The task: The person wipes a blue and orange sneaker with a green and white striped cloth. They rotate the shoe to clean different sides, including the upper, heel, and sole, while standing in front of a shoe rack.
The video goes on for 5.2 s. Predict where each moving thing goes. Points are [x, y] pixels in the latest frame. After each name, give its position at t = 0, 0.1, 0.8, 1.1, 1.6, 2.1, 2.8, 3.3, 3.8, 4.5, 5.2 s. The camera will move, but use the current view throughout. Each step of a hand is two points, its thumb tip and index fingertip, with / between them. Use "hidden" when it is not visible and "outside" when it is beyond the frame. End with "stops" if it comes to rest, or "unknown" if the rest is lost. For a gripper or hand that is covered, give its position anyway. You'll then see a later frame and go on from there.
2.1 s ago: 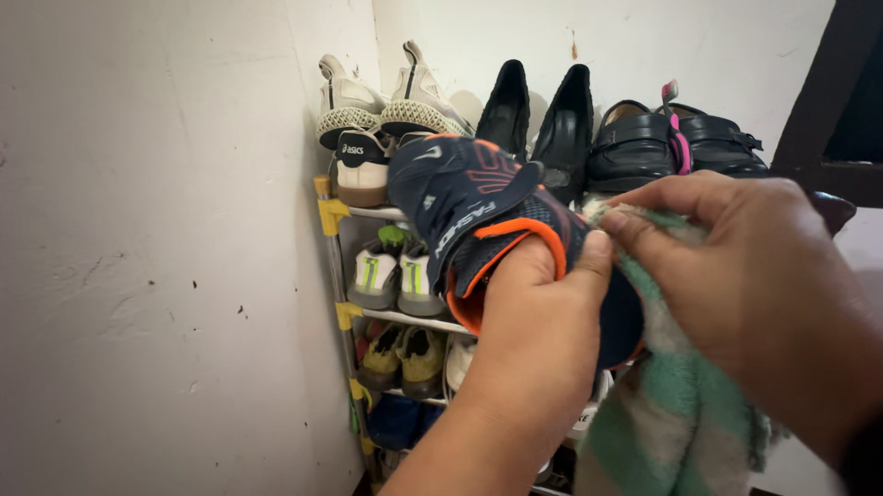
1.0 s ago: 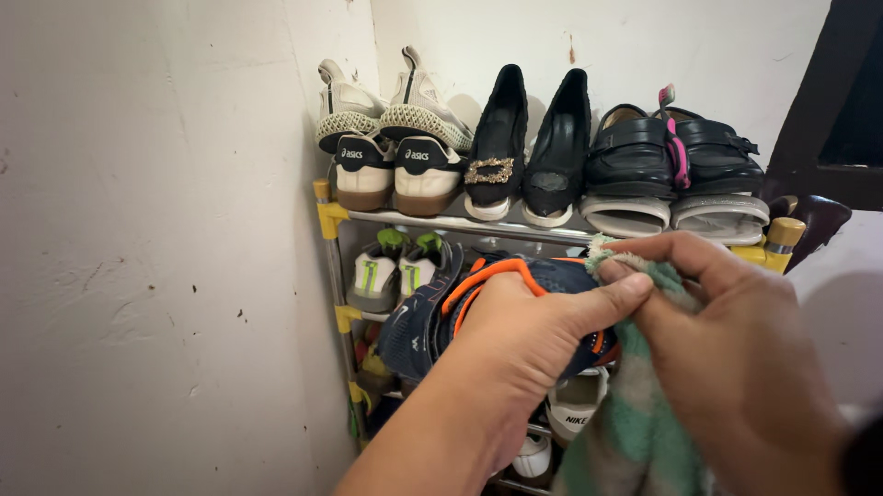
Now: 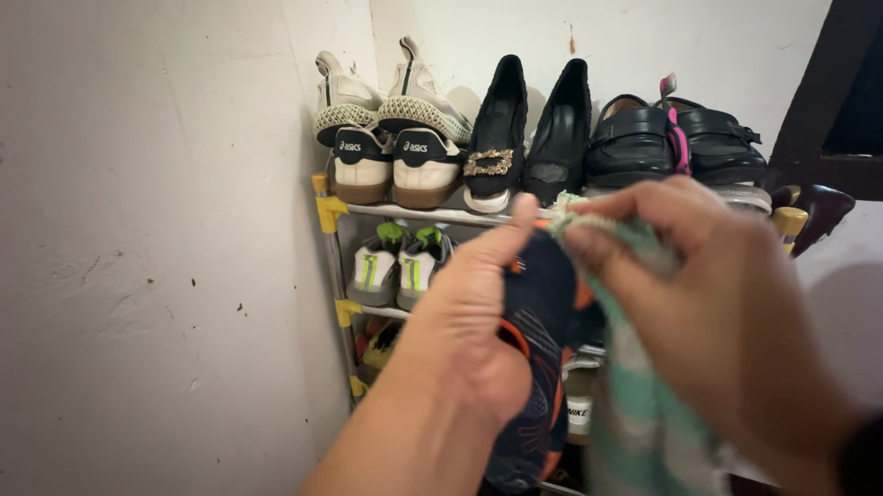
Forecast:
navy and orange sneaker: [538, 351] [537, 356] [526, 354] [536, 348] [518, 360] [563, 306] [548, 329] [547, 324] [557, 350] [576, 340] [559, 336]
green and white striped cloth: [642, 372] [620, 372] [614, 365] [641, 366] [607, 373] [679, 368] [626, 378] [645, 360] [650, 338] [652, 331] [623, 323]
left hand: [528, 202]/[552, 223] [511, 197]/[536, 220] [449, 207]/[495, 219] [484, 182]/[531, 207] [472, 191]/[523, 214] [545, 185]/[580, 227] [453, 175]/[505, 184] [563, 161]/[567, 189] [603, 186]/[611, 237] [561, 159]/[567, 220] [514, 162]/[543, 197]
right hand: [575, 234]/[580, 222] [573, 270]/[578, 235] [531, 275]/[540, 245] [554, 226]/[558, 203] [529, 244]/[536, 228] [581, 206]/[594, 211] [547, 203]/[576, 186] [596, 193]/[607, 198] [615, 183]/[626, 182] [584, 175]/[607, 164] [557, 212]/[580, 203]

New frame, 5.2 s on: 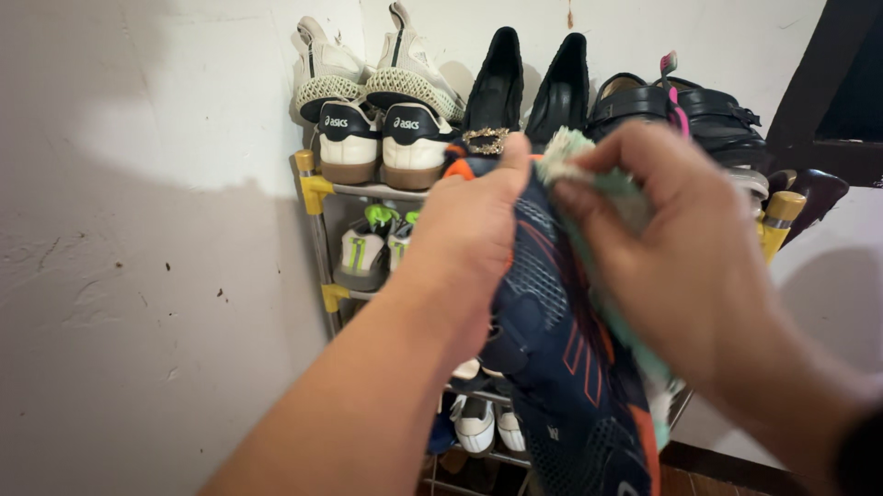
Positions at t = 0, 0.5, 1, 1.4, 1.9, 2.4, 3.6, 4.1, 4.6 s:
navy and orange sneaker: [559, 324] [528, 315] [566, 309] [516, 293] [541, 277] [568, 280] [593, 293] stops
green and white striped cloth: [628, 310] [654, 381] [636, 279] [653, 380] [652, 363] [667, 345] [644, 365] [639, 372] [643, 365]
left hand: [514, 138]/[544, 176] [438, 145]/[485, 178] [495, 126]/[540, 159] [449, 132]/[493, 157] [448, 109]/[531, 132] [508, 97]/[561, 126] [533, 171]/[586, 183] [518, 175]/[579, 188] [520, 167]/[573, 185]
right hand: [561, 191]/[584, 183] [555, 283]/[563, 288] [552, 154]/[569, 145] [556, 299]/[558, 294] [590, 273]/[585, 263] [585, 197]/[598, 181] [601, 209]/[602, 191] [607, 222]/[604, 208] [595, 210]/[601, 195]

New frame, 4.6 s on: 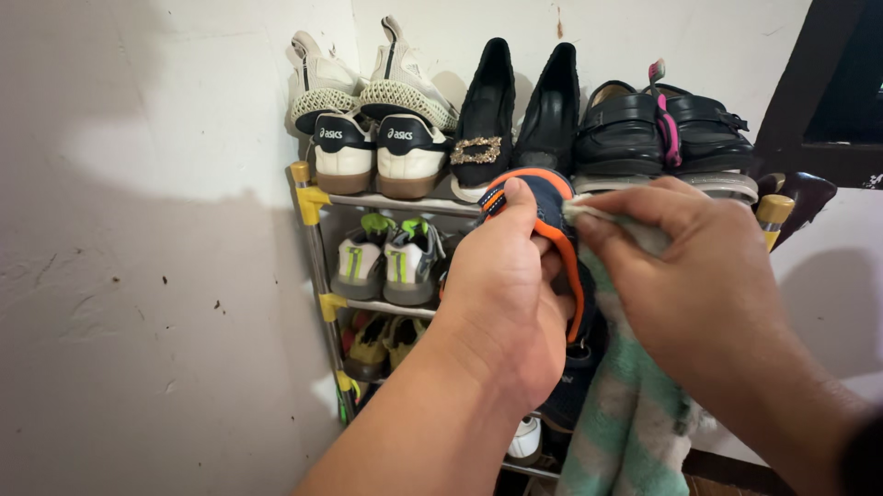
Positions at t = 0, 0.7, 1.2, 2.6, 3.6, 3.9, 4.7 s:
navy and orange sneaker: [579, 303] [585, 306] [588, 310] [614, 269] [617, 295] [607, 300] [591, 335]
green and white striped cloth: [635, 372] [626, 361] [635, 366] [690, 379] [672, 355] [664, 365] [654, 380]
left hand: [510, 179]/[562, 195] [518, 185]/[568, 202] [526, 185]/[584, 195] [513, 138]/[593, 157] [560, 156]/[622, 181] [555, 152]/[618, 168] [552, 171]/[604, 219]
right hand: [583, 220]/[590, 205] [581, 211]/[570, 195] [588, 213]/[579, 194] [677, 226]/[674, 213] [632, 169]/[628, 151] [625, 202]/[614, 183] [608, 220]/[598, 203]

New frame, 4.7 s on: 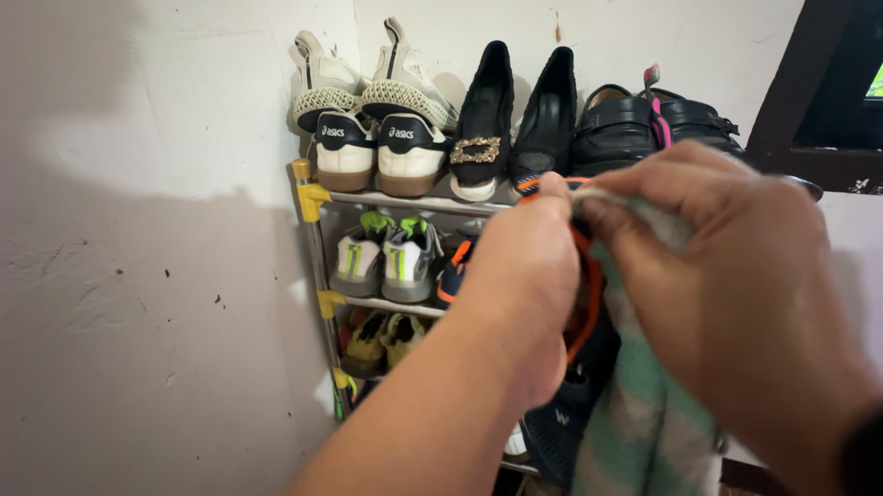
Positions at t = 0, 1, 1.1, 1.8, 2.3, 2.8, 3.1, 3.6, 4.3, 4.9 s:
navy and orange sneaker: [586, 328] [565, 324] [570, 327] [573, 350] [580, 353] [579, 347] [564, 365] [563, 343] [562, 349] [571, 356]
green and white striped cloth: [646, 369] [608, 373] [614, 373] [617, 388] [623, 387] [629, 371] [617, 399] [617, 376] [605, 372] [608, 376]
left hand: [550, 170]/[600, 217] [522, 168]/[568, 187] [531, 164]/[569, 186] [524, 202]/[568, 207] [528, 199]/[574, 201] [527, 208]/[567, 219] [512, 203]/[557, 210] [508, 200]/[547, 209] [514, 195]/[564, 199] [525, 200]/[586, 211]
right hand: [603, 217]/[594, 202] [579, 238]/[565, 215] [587, 213]/[579, 194] [569, 239]/[565, 215] [572, 233]/[561, 212] [581, 202]/[581, 190] [557, 253]/[554, 229] [572, 228]/[584, 210] [543, 237]/[556, 239] [559, 238]/[569, 246]

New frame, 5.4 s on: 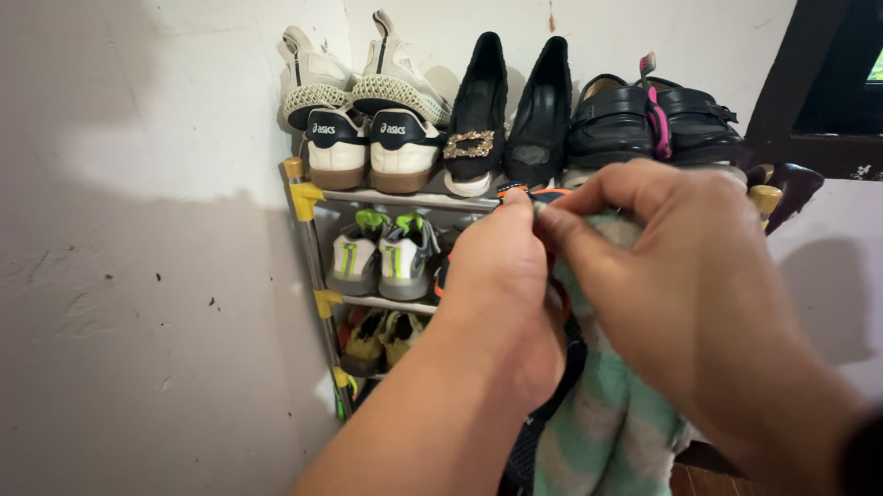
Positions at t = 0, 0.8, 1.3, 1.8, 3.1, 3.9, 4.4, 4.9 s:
navy and orange sneaker: [571, 351] [581, 344] [574, 348] [571, 347] [589, 357] [570, 351] stops
green and white striped cloth: [610, 375] [634, 364] [619, 368] [615, 367] [639, 367] [611, 374] [619, 369] [616, 369]
left hand: [519, 190]/[567, 205] [530, 206]/[587, 221] [521, 194]/[574, 208] [512, 197]/[561, 209] [541, 200]/[599, 218] [515, 185]/[570, 202] [518, 196]/[564, 208] [509, 195]/[565, 208]
right hand: [552, 222]/[562, 227] [567, 203]/[576, 201] [559, 215]/[568, 221] [557, 223]/[566, 232] [574, 212]/[582, 211] [556, 218]/[574, 216] [567, 223]/[580, 236] [565, 227]/[579, 231]

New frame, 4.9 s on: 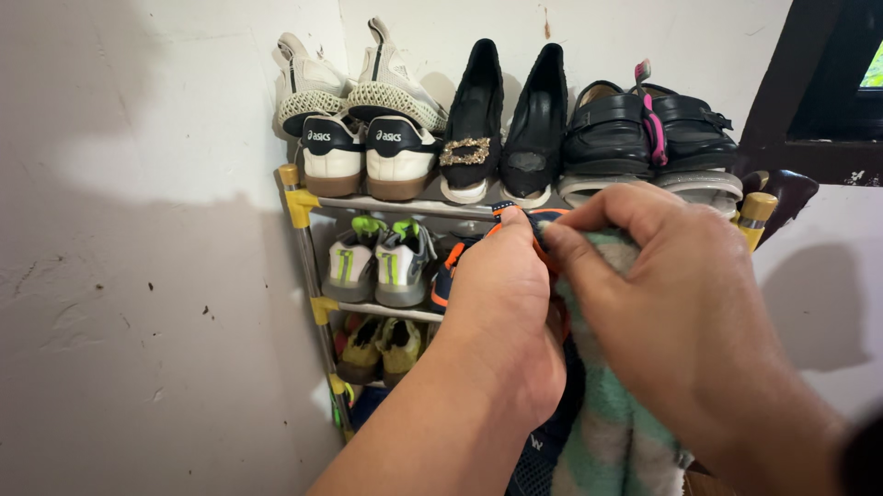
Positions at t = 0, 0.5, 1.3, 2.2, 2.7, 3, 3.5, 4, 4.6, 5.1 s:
navy and orange sneaker: [571, 365] [568, 375] [575, 335] [557, 348] [586, 325] [574, 285] [578, 304] [588, 324] [588, 324] [598, 341]
green and white striped cloth: [614, 383] [606, 392] [645, 374] [599, 406] [634, 367] [632, 388] [637, 373] [645, 373] [639, 376] [651, 380]
left hand: [505, 205]/[562, 219] [508, 211]/[565, 224] [493, 181]/[546, 208] [489, 180]/[544, 190] [511, 177]/[561, 192] [477, 136]/[532, 134] [495, 168]/[547, 192] [513, 203]/[566, 218] [504, 183]/[554, 195] [529, 195]/[579, 199]
right hand: [561, 239]/[575, 243] [542, 240]/[558, 240] [622, 231]/[626, 242] [551, 274]/[565, 254] [592, 217]/[605, 218] [610, 269]/[625, 272] [605, 228]/[620, 227] [604, 223]/[623, 223] [613, 246]/[619, 239] [609, 230]/[630, 210]

